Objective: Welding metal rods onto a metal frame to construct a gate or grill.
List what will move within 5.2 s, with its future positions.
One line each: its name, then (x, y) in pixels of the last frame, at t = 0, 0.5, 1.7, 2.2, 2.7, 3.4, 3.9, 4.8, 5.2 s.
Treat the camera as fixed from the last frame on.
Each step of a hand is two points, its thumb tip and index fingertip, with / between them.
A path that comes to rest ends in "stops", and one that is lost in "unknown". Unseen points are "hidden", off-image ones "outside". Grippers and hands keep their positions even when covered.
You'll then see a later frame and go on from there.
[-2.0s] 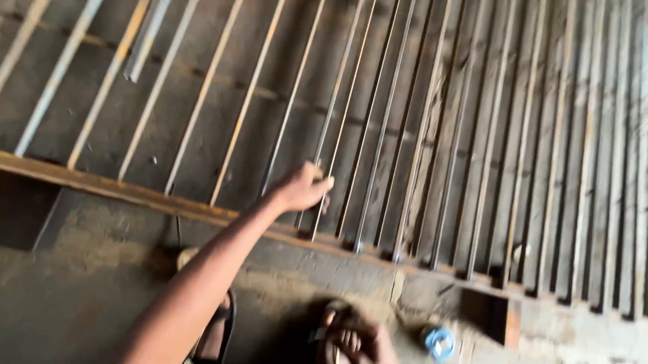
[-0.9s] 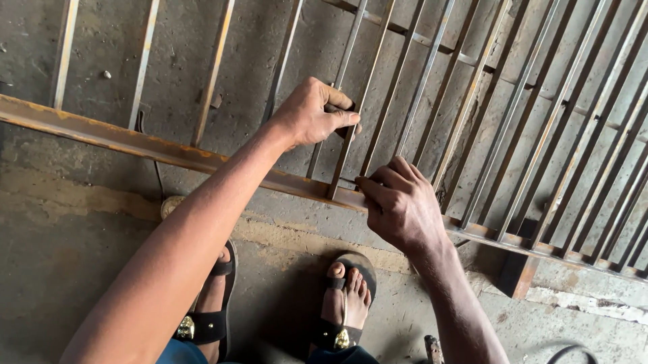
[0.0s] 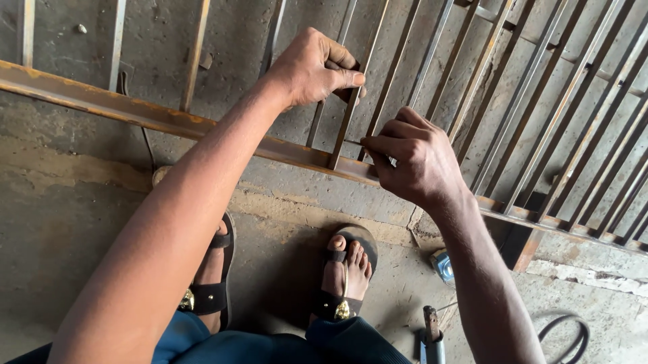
rusty square metal rod: (359, 83) (361, 82) outside outside outside outside outside (386, 3) (382, 1)
small flat metal spacer: (354, 143) (354, 145) hidden hidden hidden (362, 145) (359, 133) (369, 131) (380, 186)
left hand: (360, 81)/(357, 81) (360, 83)/(356, 79) (365, 57)/(361, 60) (365, 67)/(361, 73) (360, 74)/(356, 74) (365, 71)/(363, 71) (362, 72)/(359, 72) stops

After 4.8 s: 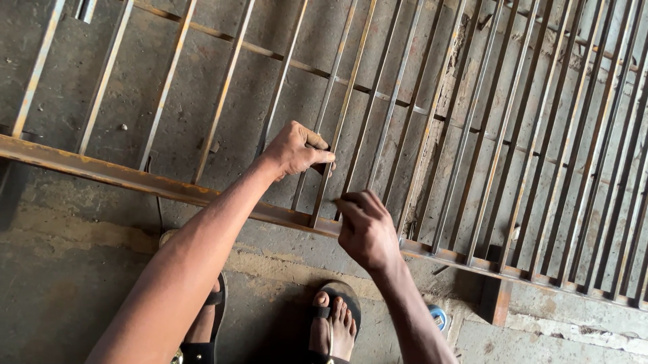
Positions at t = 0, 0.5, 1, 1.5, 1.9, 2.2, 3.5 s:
rusty square metal rod: (343, 112) (341, 111) (340, 112) (335, 119) (331, 121) (331, 122) (328, 127)
small flat metal spacer: (337, 202) (352, 247) (367, 292) (367, 292) hidden hidden hidden
blue welding electrode holder: hidden hidden hidden hidden (368, 282) (368, 282) (362, 269)
left hand: (331, 159)/(331, 160) (330, 158)/(329, 160) (329, 154)/(327, 154) (325, 156)/(323, 156) (322, 153)/(320, 153) stops
right hand: (347, 212)/(333, 203) (364, 326)/(363, 319) unknown

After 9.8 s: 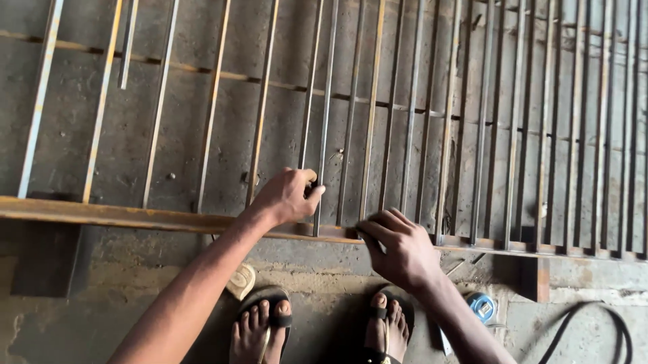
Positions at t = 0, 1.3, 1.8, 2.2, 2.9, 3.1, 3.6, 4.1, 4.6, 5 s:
grey square metal rod: (326, 116) (317, 114) (314, 54) (330, 47) (329, 80) (327, 101) (322, 147) stops
small flat metal spacer: (358, 229) (333, 209) (340, 219) (336, 225) (332, 223) (332, 226) (324, 224) stops
left hand: (320, 189)/(311, 190) (321, 195)/(307, 174) (313, 182)/(297, 182) (316, 190)/(303, 179) (317, 193)/(321, 198) (319, 197)/(318, 197) (322, 200)/(326, 204) stops
right hand: (362, 233)/(359, 226) (348, 217)/(338, 211) (351, 226)/(344, 219) (353, 233)/(344, 224) (351, 232)/(343, 226) (355, 237)/(341, 227) (349, 232)/(341, 225) stops

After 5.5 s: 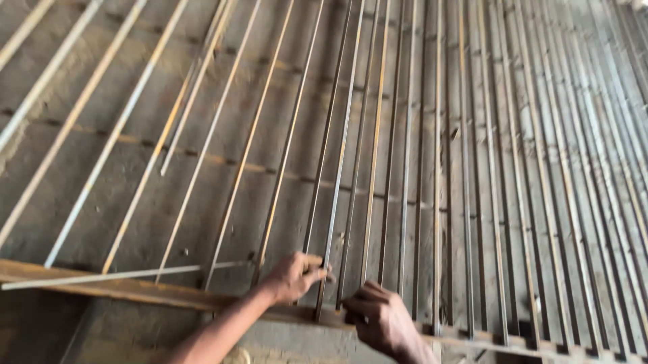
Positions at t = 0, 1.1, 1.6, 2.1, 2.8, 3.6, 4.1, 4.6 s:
grey square metal rod: (341, 160) (330, 198) (324, 215) (321, 232) (317, 236) stops
small flat metal spacer: (339, 305) outside outside outside outside outside outside hidden
left hand: (326, 272)/(330, 274) (322, 278)/(326, 283) (319, 276)/(325, 278) (317, 281)/(320, 285) (315, 284)/(319, 284) (309, 281)/(305, 270) (308, 286)/(300, 276) (316, 286)/(317, 284)
right hand: (354, 312)/(344, 303) outside unknown

